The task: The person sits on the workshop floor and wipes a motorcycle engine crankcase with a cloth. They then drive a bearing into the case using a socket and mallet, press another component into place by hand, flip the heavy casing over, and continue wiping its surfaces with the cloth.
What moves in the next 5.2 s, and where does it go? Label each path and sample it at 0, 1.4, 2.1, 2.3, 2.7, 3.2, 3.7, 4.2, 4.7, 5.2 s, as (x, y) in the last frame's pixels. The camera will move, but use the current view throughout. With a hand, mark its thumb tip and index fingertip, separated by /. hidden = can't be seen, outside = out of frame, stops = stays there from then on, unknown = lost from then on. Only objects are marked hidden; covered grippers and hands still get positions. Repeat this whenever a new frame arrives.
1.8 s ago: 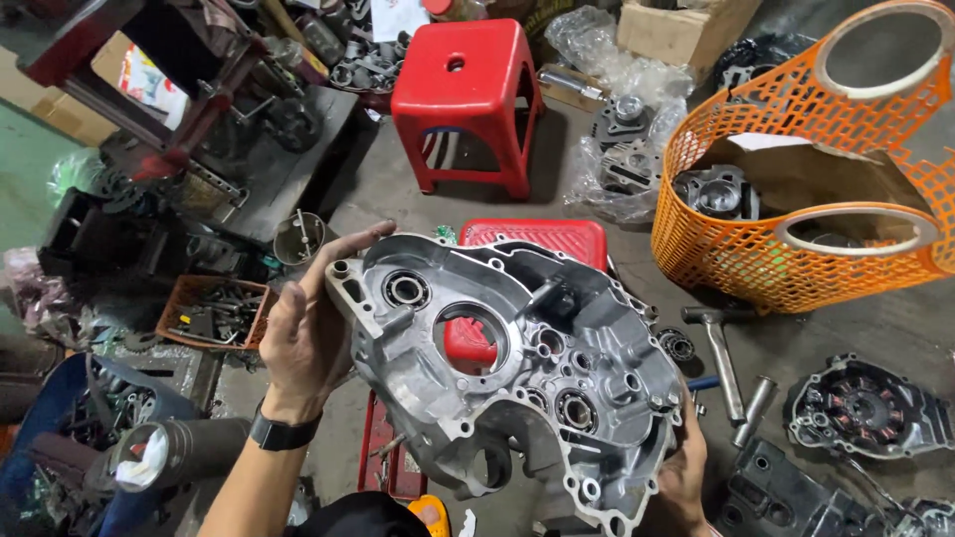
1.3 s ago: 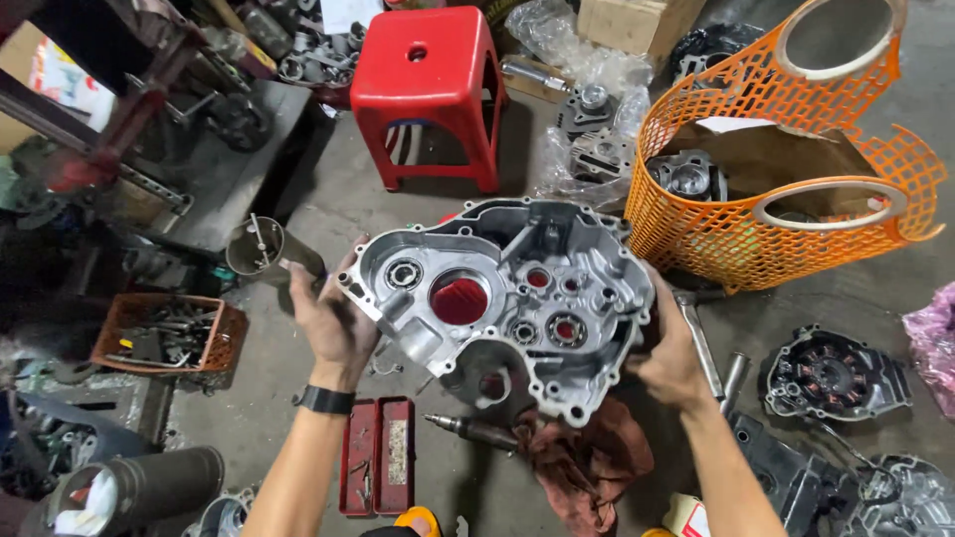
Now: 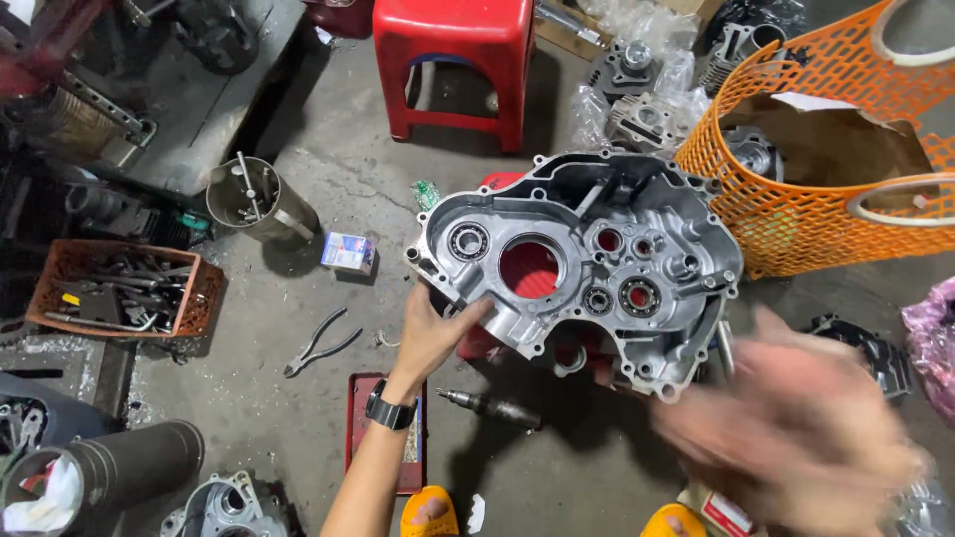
silver engine crankcase half: (576, 272) (569, 265) (566, 265) (562, 268) (550, 268) (548, 270) (543, 269) (540, 274) stops
reddish-pink cloth rag: (754, 410) (615, 375) (740, 356) (718, 339) (716, 336) (704, 355) (716, 340) (736, 191) (789, 269) (762, 289)
left hand: (490, 304)/(464, 260) (478, 293)/(466, 277) (474, 292)/(464, 280) (470, 295)/(461, 279) (460, 293)/(450, 277) (458, 296)/(448, 282) (452, 296)/(444, 282) (449, 296)/(441, 284) stops
right hand: (676, 426)/(668, 392) (636, 406)/(632, 327) (772, 403)/(742, 334) (725, 366)/(696, 317) (757, 366)/(725, 314) (754, 357)/(708, 320) (765, 342)/(745, 297) (744, 176)/(745, 150) (794, 240)/(796, 220) (773, 268)/(767, 240)

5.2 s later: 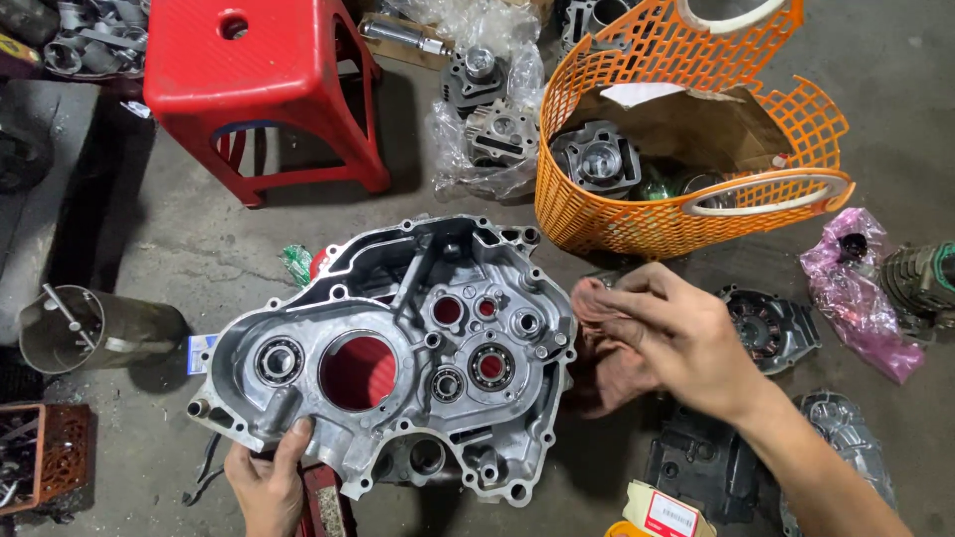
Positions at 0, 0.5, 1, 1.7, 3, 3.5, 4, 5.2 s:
silver engine crankcase half: (407, 358) (416, 357) (401, 372) (388, 361) (379, 386) (395, 383) (408, 373) (420, 358)
reddish-pink cloth rag: (609, 351) (680, 332) (539, 346) (321, 368) (368, 309) (421, 279) (453, 336) (542, 239)
left hand: (301, 425)/(288, 406) (311, 421)/(302, 406) (305, 430)/(296, 410) (308, 442)/(294, 420) (304, 432)/(292, 407) (307, 430)/(301, 411) stops
right hand: (606, 337)/(592, 308) (699, 369)/(712, 312) unknown

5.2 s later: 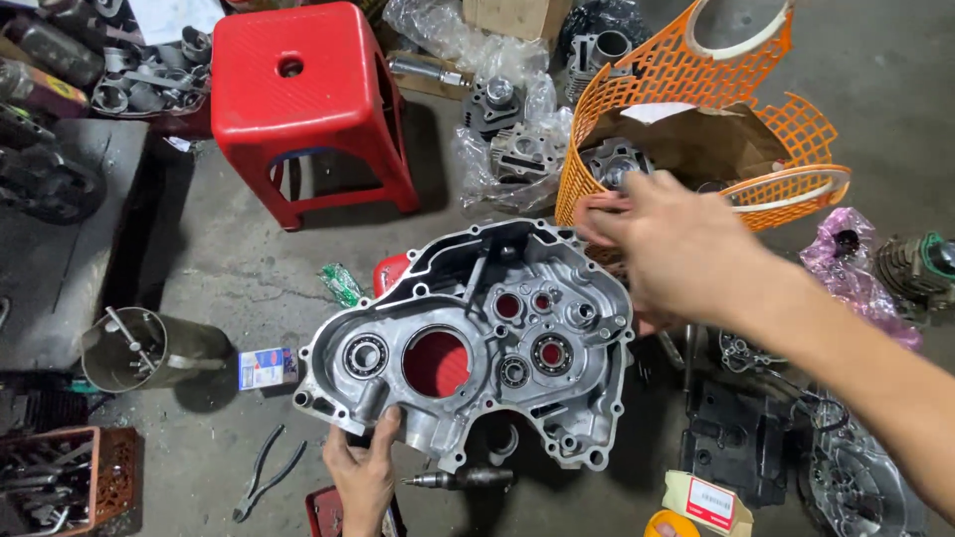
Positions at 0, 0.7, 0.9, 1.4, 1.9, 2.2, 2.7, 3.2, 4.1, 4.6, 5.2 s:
reddish-pink cloth rag: (604, 224) (566, 228) (624, 258) (594, 228) (614, 239) (642, 260) (623, 254) (566, 222) (519, 199) (599, 250) (593, 261)
right hand: (631, 287)/(594, 239) (585, 231)/(551, 215) (607, 225)/(576, 214) (611, 213)/(578, 207) (639, 259)/(611, 227) (652, 275)/(619, 247) (655, 252)/(609, 234) (598, 238)/(544, 225) (533, 235)/(487, 221) (497, 248)/(460, 218) (647, 313)/(579, 254)

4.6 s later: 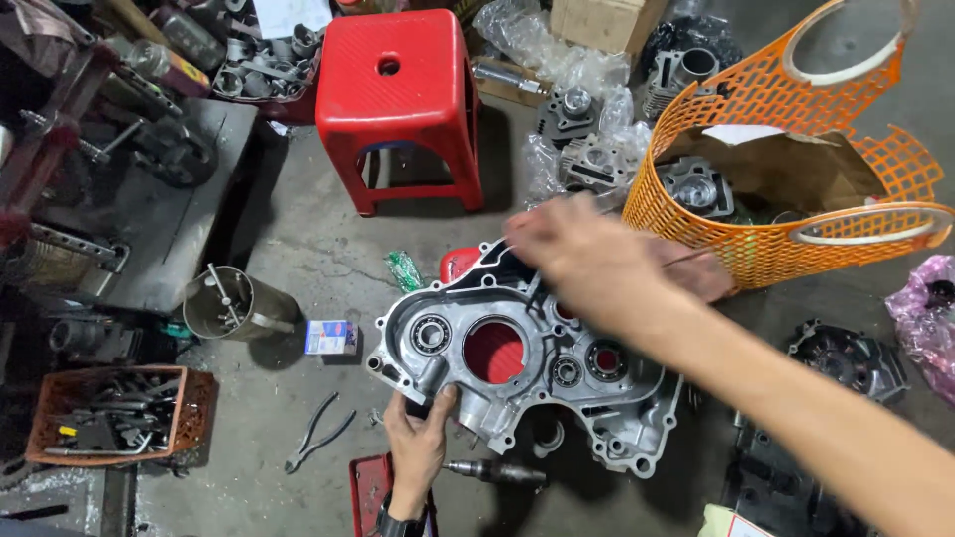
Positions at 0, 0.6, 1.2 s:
silver engine crankcase half: (534, 349) (523, 344) (514, 351)
reddish-pink cloth rag: (679, 268) (669, 279) (725, 356)
left hand: (450, 389)/(439, 377) (433, 390)/(420, 374) (428, 393)/(417, 378)
right hand: (575, 253)/(543, 219) (718, 339)/(657, 270) (764, 412)/(730, 354)

